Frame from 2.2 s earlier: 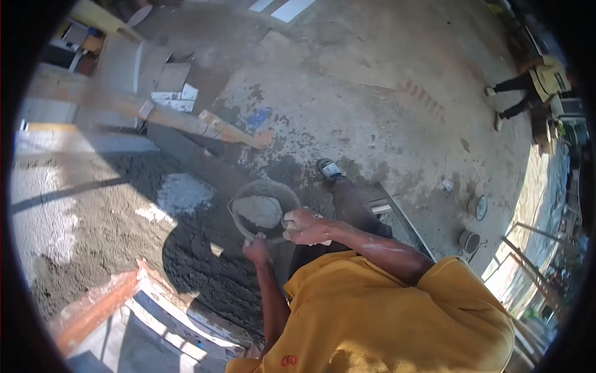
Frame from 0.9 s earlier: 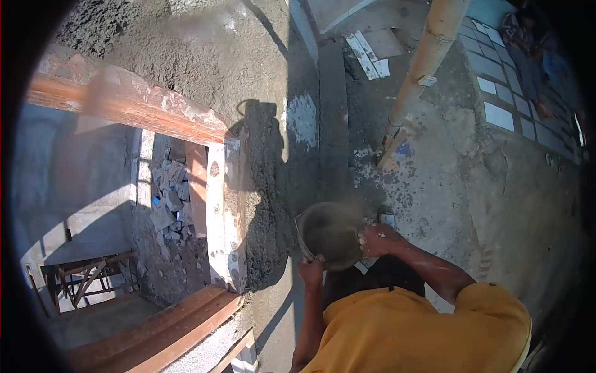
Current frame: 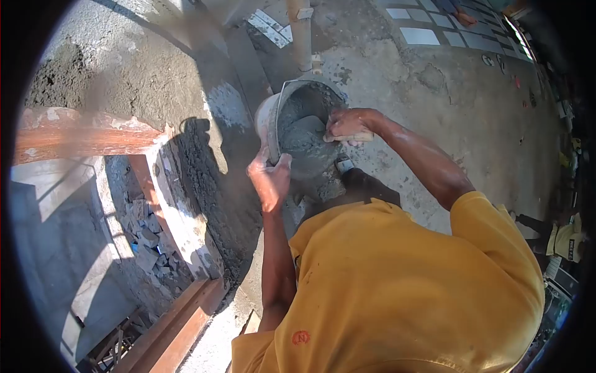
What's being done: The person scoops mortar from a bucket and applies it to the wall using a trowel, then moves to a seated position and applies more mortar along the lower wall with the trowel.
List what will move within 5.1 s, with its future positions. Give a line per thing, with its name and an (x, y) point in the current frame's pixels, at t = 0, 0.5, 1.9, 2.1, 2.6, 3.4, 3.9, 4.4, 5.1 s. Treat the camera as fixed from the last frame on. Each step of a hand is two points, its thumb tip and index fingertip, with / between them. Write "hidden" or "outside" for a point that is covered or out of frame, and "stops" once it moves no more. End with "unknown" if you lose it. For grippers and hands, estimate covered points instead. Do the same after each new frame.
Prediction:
steel trowel with wooden handle: (319, 133) (279, 150) (285, 120) (274, 132) (273, 88) (268, 97) (300, 114) (367, 134) (437, 163)
dark bucket with a little mortar: (300, 129) (277, 149) (274, 115) (267, 120) (245, 116) (258, 105) (298, 101) (380, 122) (411, 169)
left hand: (283, 157)/(278, 152) (270, 178)/(267, 174) (252, 131)/(247, 131) (239, 131)/(233, 126) (217, 130)/(211, 124) (223, 116)/(219, 117) (260, 102)/(255, 101) (350, 106)/(341, 85) (404, 147)/(402, 126)
right hand: (328, 140)/(338, 143) (290, 158)/(290, 165) (310, 132)/(307, 129) (298, 141)/(292, 136) (290, 116)/(297, 110) (295, 129)/(294, 127) (324, 139)/(322, 138) (364, 168)/(363, 160) (416, 180)/(417, 181)

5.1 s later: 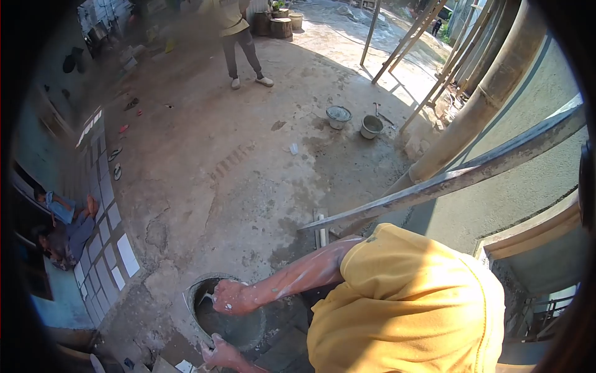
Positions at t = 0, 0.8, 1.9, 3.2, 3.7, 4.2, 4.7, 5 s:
steel trowel with wooden handle: (207, 297) (246, 356) outside (239, 293) (268, 222) (310, 172) (309, 138) (312, 130)
dark bucket with a little mortar: (226, 313) outside outside (233, 151) (185, 133) (219, 85) (256, 62) (273, 57)
left hand: (214, 336)/(201, 340) outside outside (222, 142)/(221, 142) (172, 132)/(171, 135) (204, 85)/(203, 88) (244, 62)/(243, 62) (261, 56)/(260, 57)
right hand: (231, 308)/(232, 305) (247, 364)/(252, 354) outside (228, 286)/(231, 296) (263, 218)/(264, 226) (314, 170)/(317, 179) (305, 137)/(308, 145) (302, 126)/(304, 132)

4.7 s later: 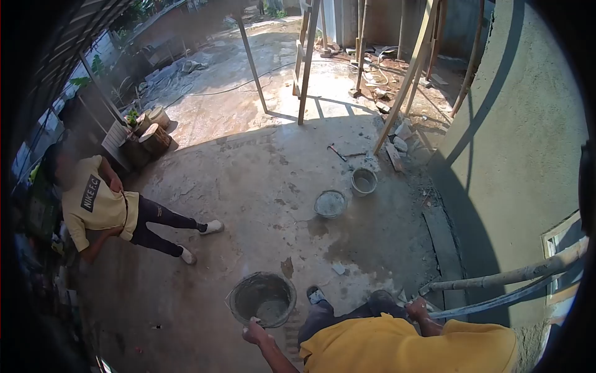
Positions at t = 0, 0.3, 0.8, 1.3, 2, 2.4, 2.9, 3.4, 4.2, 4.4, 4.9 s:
steel trowel with wooden handle: (406, 300) (405, 296) (382, 229) (382, 254) (349, 230) (358, 227) (373, 248) (289, 295) outside outside outside
dark bucket with a little mortar: (263, 299) (267, 272) (251, 241) (277, 187) (327, 147) stops
bucket full of mortar: (330, 204) (330, 204) (330, 204) (330, 204) (330, 204) (329, 208) (338, 195) (317, 186) (363, 272) (373, 293) (396, 338)
left hand: (254, 319)/(253, 320) (251, 282)/(251, 283) (248, 233)/(246, 238) (273, 167)/(270, 170) (313, 191)/(305, 190) (319, 204)/(314, 205) (329, 187)/(331, 188) (314, 170)/(318, 174) (331, 240)/(329, 239) (353, 274)/(350, 271) (411, 334)/(403, 333)
right hand: (406, 307)/(412, 307) (393, 301)/(398, 303) (377, 236)/(379, 239) (378, 256)/(383, 259) (343, 231)/(349, 234) (351, 228)/(356, 230) (363, 249)/(367, 254) (283, 293)/(276, 297) outside outside outside

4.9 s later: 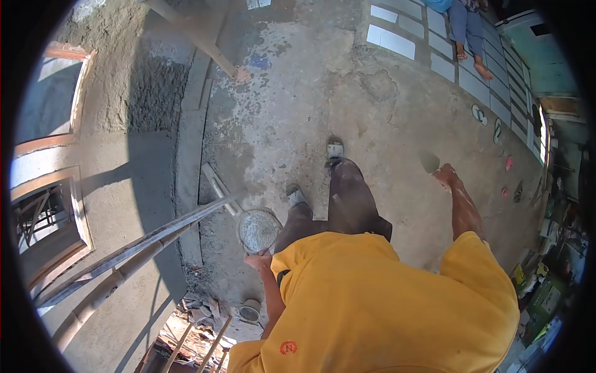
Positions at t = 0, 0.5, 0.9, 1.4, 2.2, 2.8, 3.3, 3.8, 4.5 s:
steel trowel with wooden handle: (434, 168) (443, 62) (444, 17) outside outside hidden hidden hidden (206, 44)
bucket full of mortar: (260, 230) (268, 139) (251, 83) (237, 32) (251, 35) (260, 45) stops
left hand: (245, 252)/(252, 247) (252, 153)/(260, 153) (254, 88)/(261, 89) (231, 36)/(235, 32) (255, 34)/(251, 34) (294, 61)/(296, 61) unknown
right hand: (435, 173)/(440, 177) (440, 61)/(446, 64) (440, 17)/(445, 22) outside outside (196, 36)/(196, 45) unknown

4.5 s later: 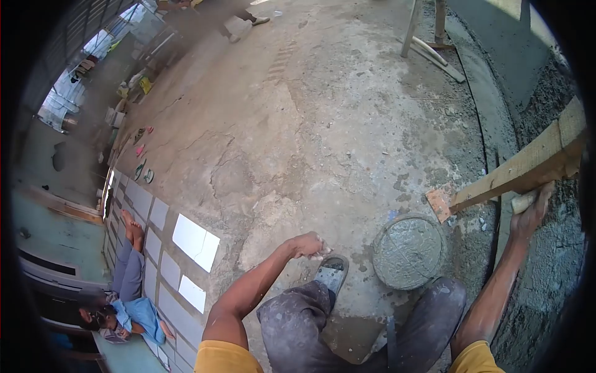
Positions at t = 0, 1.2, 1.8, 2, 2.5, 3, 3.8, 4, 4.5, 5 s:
steel trowel with wooden handle: (529, 199) (554, 175) (540, 217) (534, 258) (534, 273) (518, 272) (464, 250) (464, 248) (469, 254) (473, 249)
bucket full of mortar: (409, 252) (409, 252) (415, 257) (418, 256) (453, 250) (450, 243) stops
left hand: (325, 241)/(324, 243) (449, 221)/(439, 197) (409, 241)/(413, 244) (430, 228)/(433, 228) (462, 229)/(465, 234) (482, 173)/(469, 161) unknown
right hand: (550, 187)/(547, 172) (543, 180)/(535, 180) (540, 206)/(533, 206) (528, 257)/(521, 254) (521, 281)/(515, 284) (505, 292)/(511, 285) (463, 265)/(471, 258) (463, 261)/(471, 255) (469, 269)/(477, 264) (472, 265)/(479, 262)

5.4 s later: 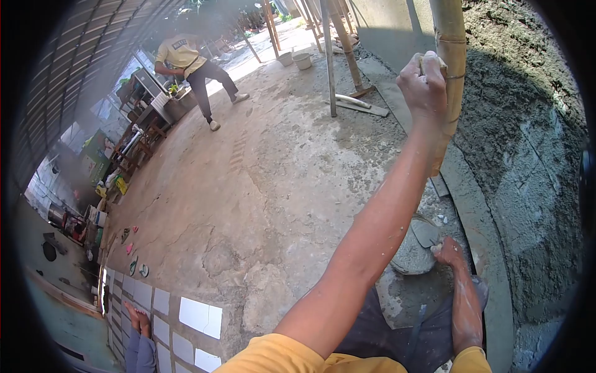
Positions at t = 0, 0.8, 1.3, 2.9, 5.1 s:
steel trowel with wooden handle: (431, 241) (433, 249) (434, 255) (437, 239) hidden

